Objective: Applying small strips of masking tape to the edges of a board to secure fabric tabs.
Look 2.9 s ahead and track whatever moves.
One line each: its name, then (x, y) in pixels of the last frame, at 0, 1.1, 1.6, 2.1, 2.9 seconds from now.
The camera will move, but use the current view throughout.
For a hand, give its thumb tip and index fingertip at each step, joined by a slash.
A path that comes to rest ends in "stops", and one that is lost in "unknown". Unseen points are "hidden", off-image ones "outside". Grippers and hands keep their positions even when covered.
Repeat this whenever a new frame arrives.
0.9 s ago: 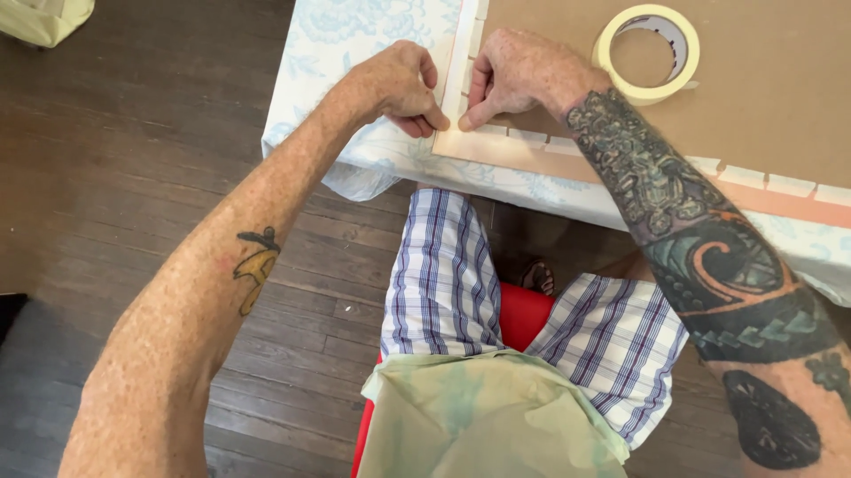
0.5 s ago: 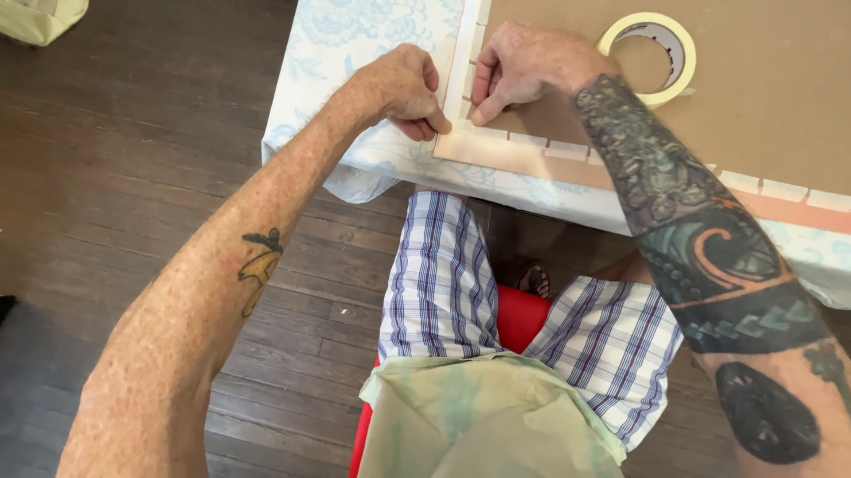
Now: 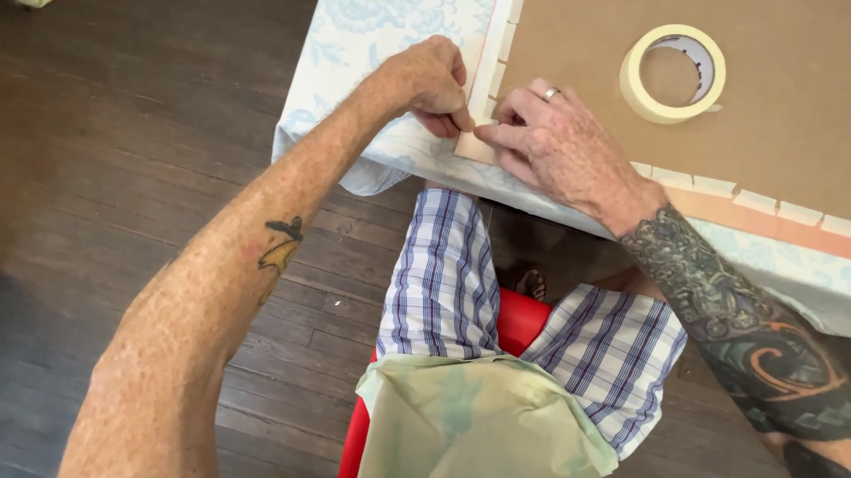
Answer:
left hand: (467, 131)/(467, 98) (470, 132)/(469, 105) (466, 136)/(438, 118) (467, 136)/(419, 102) (542, 235)/(508, 164)
right hand: (496, 148)/(484, 137) (476, 111)/(490, 122) (477, 122)/(493, 134) (478, 122)/(491, 133) (469, 116)/(483, 128)

